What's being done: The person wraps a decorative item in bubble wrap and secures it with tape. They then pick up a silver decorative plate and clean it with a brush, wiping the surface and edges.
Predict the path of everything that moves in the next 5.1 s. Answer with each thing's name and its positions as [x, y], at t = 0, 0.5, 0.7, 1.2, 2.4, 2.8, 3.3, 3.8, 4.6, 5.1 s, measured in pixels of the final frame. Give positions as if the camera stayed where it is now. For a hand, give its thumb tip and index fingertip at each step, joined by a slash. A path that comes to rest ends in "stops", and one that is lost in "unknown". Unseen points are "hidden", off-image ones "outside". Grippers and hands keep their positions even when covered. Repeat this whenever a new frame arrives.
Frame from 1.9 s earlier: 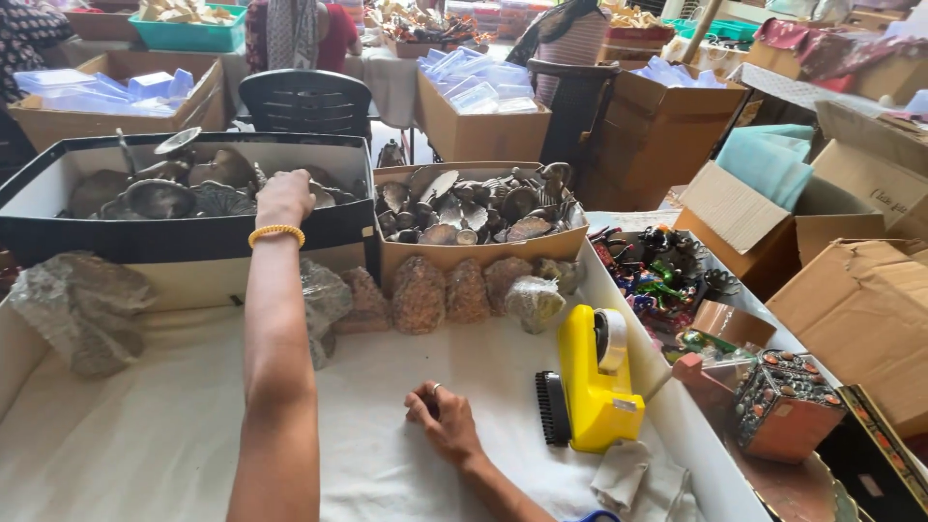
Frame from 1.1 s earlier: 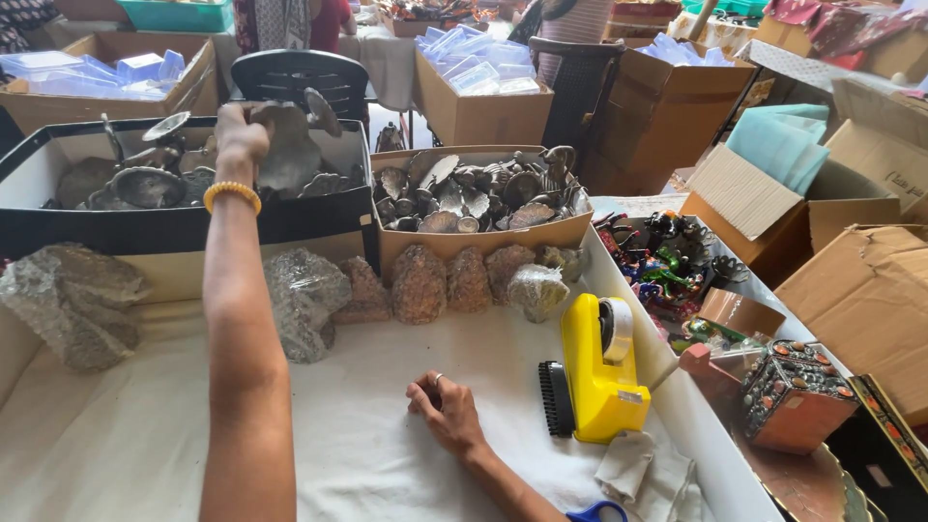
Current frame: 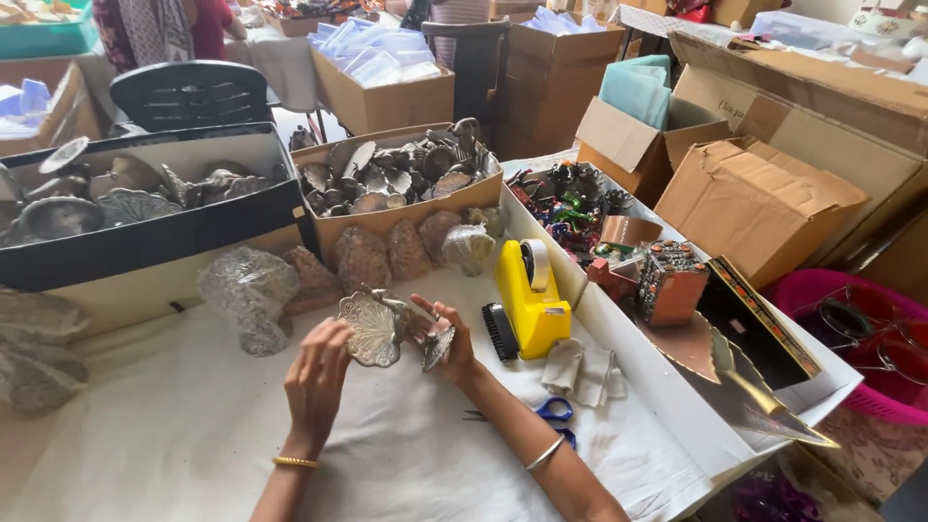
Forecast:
silver peacock figurine with fan-shaped plate: [392, 328] [390, 343] [411, 326] [389, 333] [392, 370] stops
black bristle brush: [499, 332] [499, 332] [499, 332] [499, 332] [464, 337] [459, 272] [410, 387] [433, 380] [436, 370] [420, 371]
left hand: [357, 352]/[353, 330] [344, 359]/[332, 325] [356, 368]/[352, 335] [402, 401]/[357, 344] [369, 380]/[365, 367] [380, 403]/[358, 376] [386, 404]/[356, 367] stops
right hand: [439, 304]/[412, 298] [409, 331]/[411, 338] [424, 322]/[416, 320] [417, 322]/[424, 309] [478, 355]/[462, 323] [460, 286]/[471, 259] [437, 400]/[415, 374] [449, 387]/[433, 361] [465, 384]/[442, 350] [471, 378]/[431, 364]

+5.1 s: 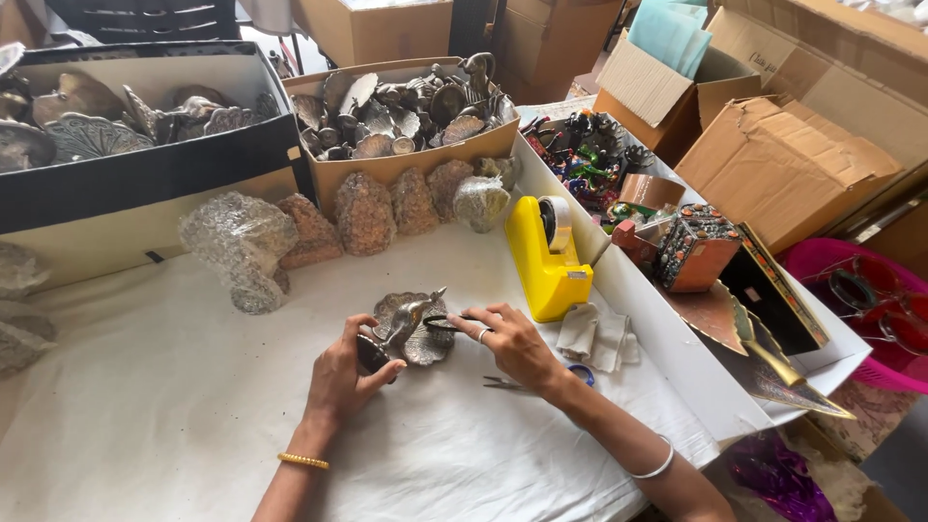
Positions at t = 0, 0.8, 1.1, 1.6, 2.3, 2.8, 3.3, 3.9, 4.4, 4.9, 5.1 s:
black bristle brush: [442, 325] [431, 349] [427, 339] [442, 335] [435, 349] [435, 328] [439, 319] [451, 305] [437, 330] [432, 342] [433, 345]
left hand: [406, 362]/[373, 324] [407, 359]/[374, 323] [405, 358]/[370, 321] [408, 358]/[373, 322] [408, 358]/[374, 322] [554, 442]/[546, 374] unknown
right hand: [491, 333]/[451, 318] [481, 326]/[436, 329] [453, 327]/[430, 316] [461, 323]/[446, 312] [457, 329]/[441, 319] [467, 322]/[448, 309] [464, 318]/[448, 302] [465, 311]/[450, 300] [458, 326]/[445, 313] [456, 342]/[440, 328] [457, 336]/[442, 321]

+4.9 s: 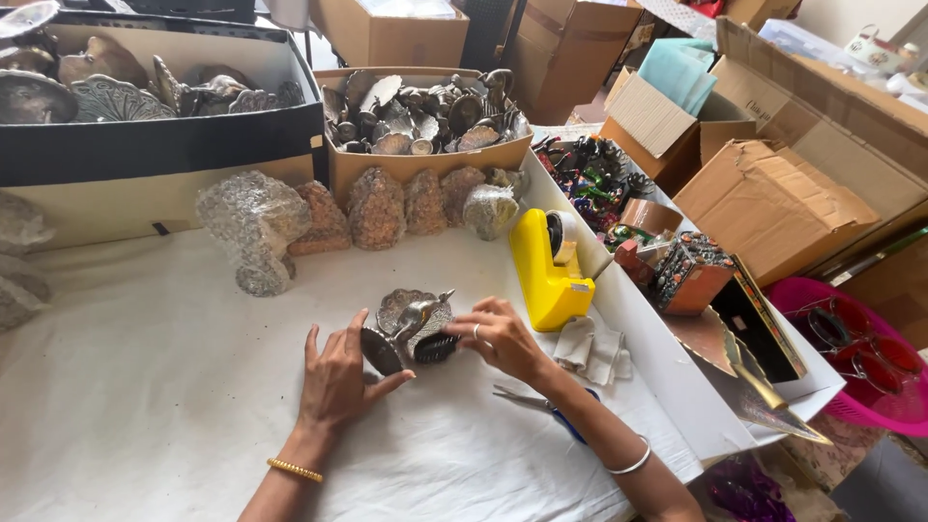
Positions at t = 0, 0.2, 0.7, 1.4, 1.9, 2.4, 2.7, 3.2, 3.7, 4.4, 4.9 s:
black bristle brush: [438, 345] [439, 348] [436, 343] [440, 348] [448, 338] [459, 336] [461, 337] [454, 331] [448, 336] [450, 318] [438, 330]
right hand: [459, 347]/[446, 332] [461, 342]/[448, 325] [461, 343]/[450, 323] [459, 351]/[448, 330] [461, 347]/[447, 321] [461, 353]/[444, 327] [462, 356]/[445, 330] [459, 346]/[448, 317] [457, 344]/[451, 310] [447, 345]/[446, 309] [435, 336]/[444, 308]

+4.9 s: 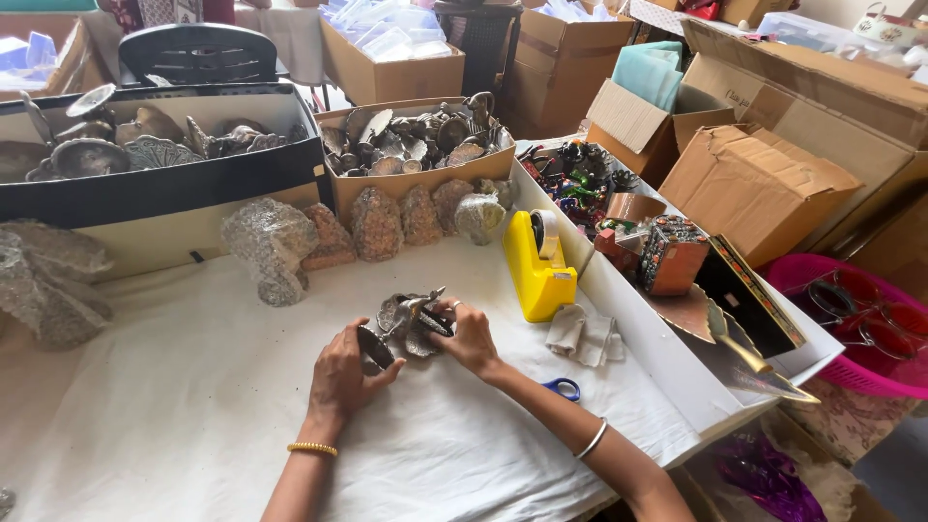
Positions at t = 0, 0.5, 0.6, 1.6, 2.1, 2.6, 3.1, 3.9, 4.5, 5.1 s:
silver peacock figurine with fan-shaped plate: [403, 325] [407, 333] [406, 336] [410, 333] [410, 335] [411, 332] [409, 333] [409, 329] [414, 328] [429, 331]
black bristle brush: [436, 322] [451, 294] [444, 304] [444, 307] [447, 321] [446, 324] [451, 325] [467, 302] [472, 314] [441, 313]
left hand: [405, 360]/[364, 323] [401, 369]/[365, 329] [400, 369]/[365, 330] [398, 374]/[370, 339] [398, 374]/[370, 340] [399, 374]/[370, 342] [397, 375]/[371, 342] [398, 372]/[371, 339] [397, 374]/[371, 341] [385, 370]/[378, 336]
right hand: [434, 327]/[439, 301] [458, 314]/[465, 293] [453, 319]/[458, 299] [453, 332]/[461, 312] [446, 340]/[454, 322] [456, 334]/[460, 317] [467, 328]/[471, 311] [479, 324]/[483, 309] [482, 332]/[484, 314] [471, 305]/[456, 293]

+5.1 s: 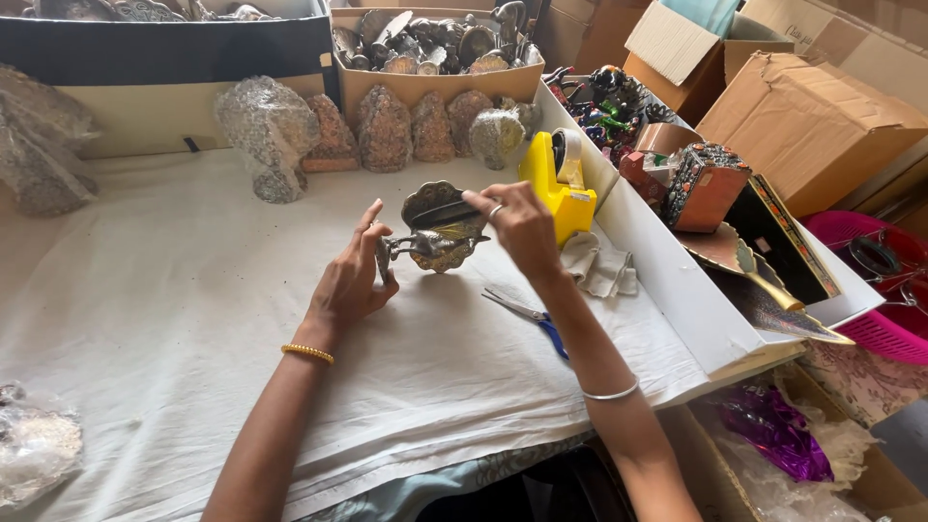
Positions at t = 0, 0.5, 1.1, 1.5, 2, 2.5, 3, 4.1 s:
black bristle brush: [448, 215] [462, 209] [450, 216] [464, 201] [462, 200] [450, 218] [469, 199] [476, 227]
right hand: [481, 210]/[467, 192] [492, 203]/[486, 190] [483, 214]/[476, 199] [491, 211]/[485, 198] [484, 213]/[484, 195] [484, 222]/[476, 207] [492, 211]/[491, 190] [486, 226]/[484, 209]

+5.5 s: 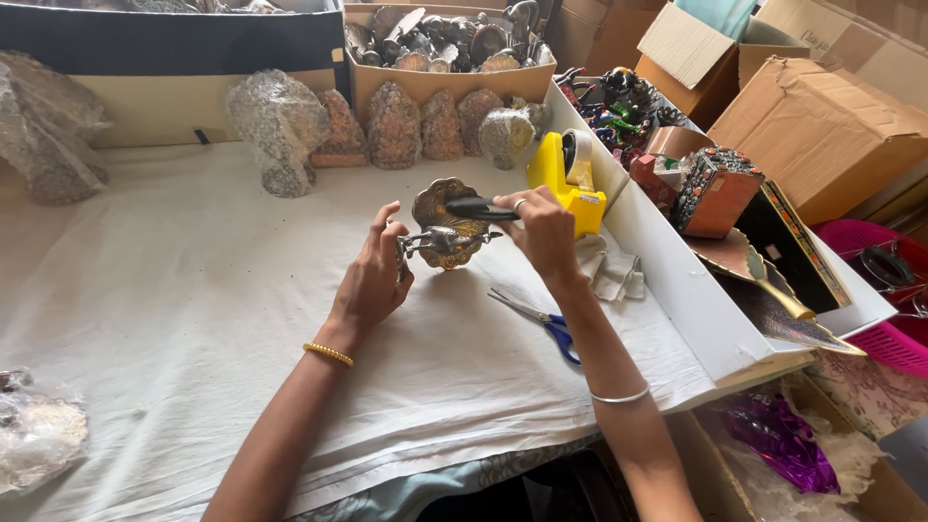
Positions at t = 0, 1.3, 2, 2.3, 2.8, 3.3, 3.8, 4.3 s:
black bristle brush: [483, 210] [474, 198] [473, 208] [472, 207] [478, 211] [487, 213] [502, 177] [481, 220]
right hand: [498, 219]/[502, 202] [489, 218]/[486, 196] [484, 223]/[484, 197] [494, 212]/[496, 187] [498, 215]/[500, 192] [502, 212]/[507, 191] [509, 197]/[523, 169] [496, 212]/[495, 192]

